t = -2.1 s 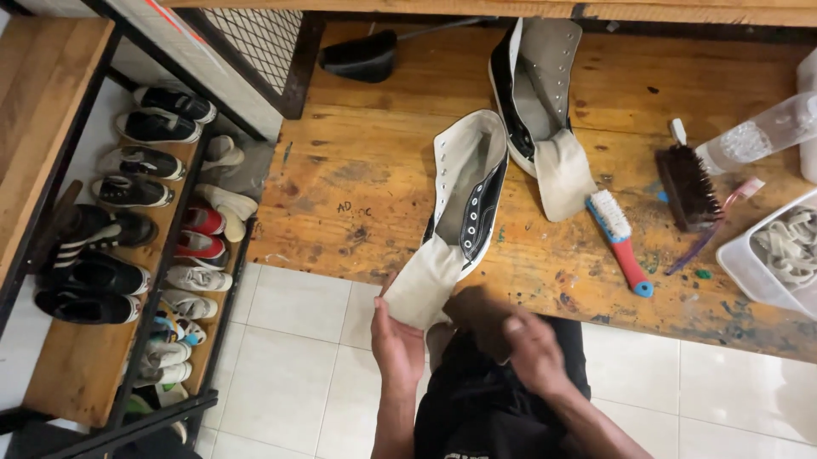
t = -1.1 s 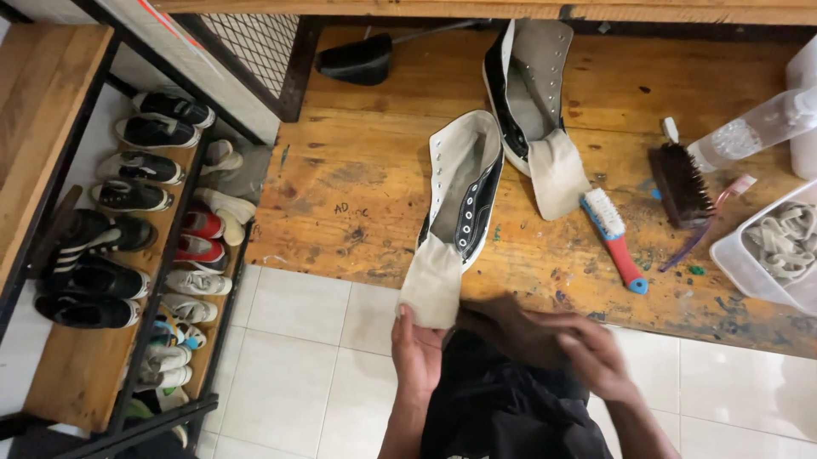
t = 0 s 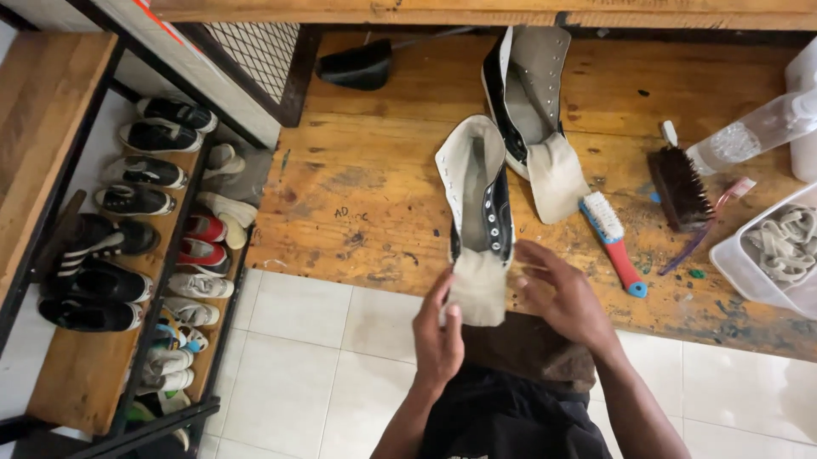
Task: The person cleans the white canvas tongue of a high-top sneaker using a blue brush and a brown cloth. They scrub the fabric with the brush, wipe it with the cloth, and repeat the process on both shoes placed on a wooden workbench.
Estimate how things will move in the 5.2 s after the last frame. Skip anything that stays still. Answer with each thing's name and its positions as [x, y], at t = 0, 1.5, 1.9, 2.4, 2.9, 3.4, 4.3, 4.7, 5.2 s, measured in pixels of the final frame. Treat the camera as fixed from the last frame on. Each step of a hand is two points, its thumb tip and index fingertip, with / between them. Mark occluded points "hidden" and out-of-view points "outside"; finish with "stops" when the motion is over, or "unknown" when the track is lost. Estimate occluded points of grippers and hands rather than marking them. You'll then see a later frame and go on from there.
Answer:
black high-top sneaker with white tongue: [479, 214] [497, 211] stops
brown cloth: [526, 351] [520, 346] [514, 347] [545, 351] [441, 362] [462, 352] [487, 316] [445, 319] [383, 328]
left hand: [454, 307]/[452, 275] [489, 351]/[491, 330] [484, 334]/[483, 341] [512, 369]/[523, 335] [429, 366]/[439, 333] [459, 398]/[449, 318] [458, 339]/[440, 323] [414, 330]/[401, 306] [334, 324]/[339, 291]
right hand: [516, 284]/[519, 242] [537, 386]/[531, 360] [522, 377]/[514, 338] [497, 372]/[495, 371] [487, 375]/[478, 362] [456, 385]/[459, 389] [561, 288]/[552, 277] [505, 358]/[521, 273] [492, 348]/[490, 345]

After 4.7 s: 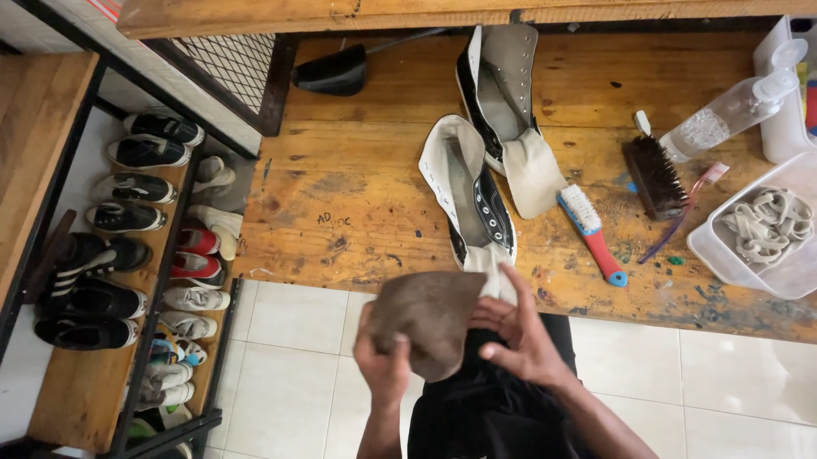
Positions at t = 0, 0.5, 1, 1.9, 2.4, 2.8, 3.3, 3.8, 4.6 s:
brown cloth: [425, 319] [364, 330] [379, 328] [485, 354] [598, 328] [541, 289] [544, 317] [521, 309] [537, 339]
left hand: [398, 331]/[386, 308] [317, 329]/[324, 297] [284, 333]/[298, 297] [477, 360]/[471, 350] [484, 292]/[479, 265] [480, 260]/[484, 248] [476, 252]/[478, 248] [476, 248]/[469, 251] [465, 244]/[453, 243]
right hand: [486, 354]/[501, 269] [477, 345]/[476, 342] [517, 328]/[514, 315] [498, 377]/[489, 342] [668, 340]/[659, 332] [514, 292]/[487, 270] [544, 326]/[513, 306] [508, 316]/[480, 305] [586, 348]/[562, 342]

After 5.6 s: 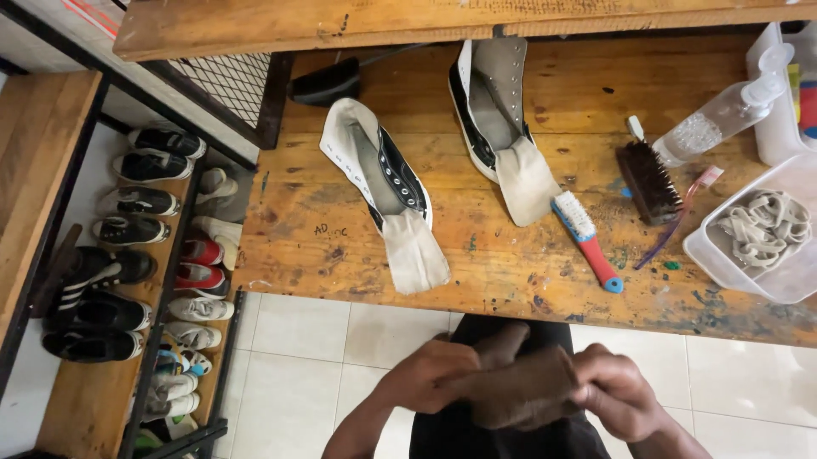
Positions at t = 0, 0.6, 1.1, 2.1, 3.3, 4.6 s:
black high-top sneaker with white tongue: [498, 124] [498, 124] [498, 124] [513, 160] [529, 241] [528, 232]
brown cloth: [513, 382] [343, 306] [328, 280] [339, 267] [330, 259] [330, 259]
blue and red scrub brush: [586, 240] [586, 240] [602, 226] [600, 217] [607, 230] outside
clear plastic tub with white laces: [758, 231] [758, 231] [758, 231] [758, 231] [758, 231] [752, 254]
left hand: [475, 382]/[477, 379] [326, 308]/[358, 293] [262, 273]/[268, 247] [316, 230]/[305, 228] [487, 341]/[491, 316] [612, 305]/[615, 262]
right hand: [575, 389]/[570, 392] [548, 285]/[548, 273] [593, 257]/[613, 218] [534, 239]/[534, 203] [597, 253]/[607, 233] [802, 285]/outside

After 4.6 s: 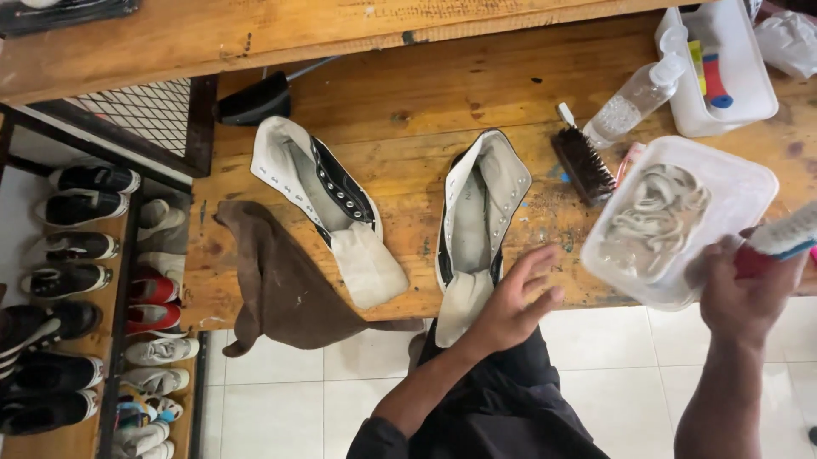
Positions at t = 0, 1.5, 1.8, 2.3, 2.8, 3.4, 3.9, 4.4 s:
blue and red scrub brush: [774, 246] [766, 234] [769, 222] [774, 221] [702, 220] [708, 242] [555, 289] [528, 294]
clear plastic tub with white laces: [679, 222] [671, 220] [672, 211] stops
left hand: [559, 292]/[559, 248] [590, 334]/[598, 285] [531, 373]/[548, 358] [448, 326]/[436, 302] [448, 312]/[445, 320] [439, 322]/[445, 301] [433, 326]/[447, 304] [427, 327]/[447, 297]
right hand: [725, 244]/[760, 232] [722, 230]/[737, 229] [724, 225]/[741, 216] [734, 242]/[760, 254] [709, 238]/[715, 218] [705, 262]/[716, 239] [565, 305]/[558, 276] [535, 309]/[526, 281]

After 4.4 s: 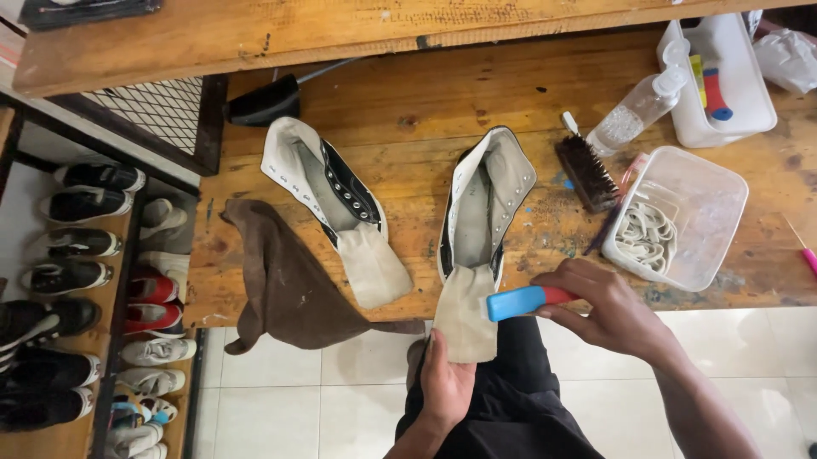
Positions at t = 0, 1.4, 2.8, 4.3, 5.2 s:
blue and red scrub brush: [535, 298] [468, 299] [474, 296] [509, 240] [565, 255]
left hand: [432, 331]/[452, 301] [424, 321]/[460, 292] [417, 312]/[456, 284] [406, 310]/[445, 276] [445, 313]/[458, 284]
right hand: [541, 313]/[533, 286] [461, 264]/[480, 274] [478, 251]/[493, 266] [512, 198]/[544, 228] [559, 269]/[573, 253]

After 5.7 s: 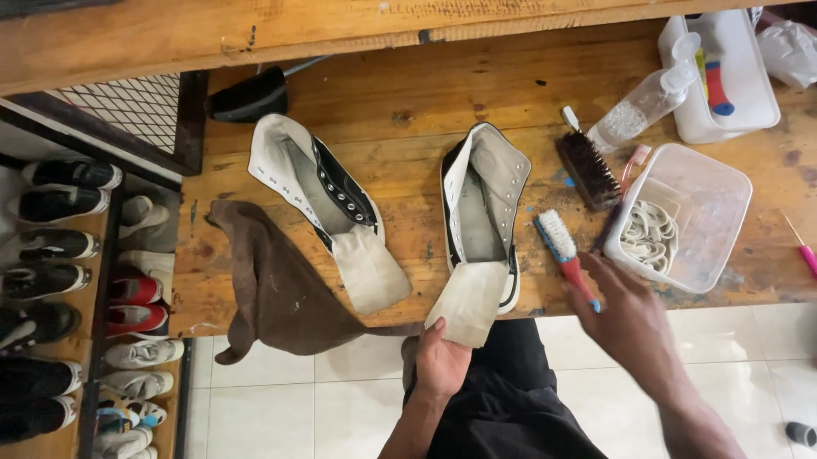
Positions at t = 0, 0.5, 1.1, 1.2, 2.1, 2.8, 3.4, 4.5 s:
clear plastic bottle: [640, 111] [640, 111] [611, 162] [612, 166] [609, 169] [613, 162] [697, 83] [675, 102]
right hand: [574, 284]/[584, 250] [668, 150]/[699, 115] [606, 190]/[580, 160] [623, 197]/[572, 176] [594, 196]/[565, 198] [599, 191]/[560, 181] [667, 99]/[707, 67] [566, 284]/[576, 254]

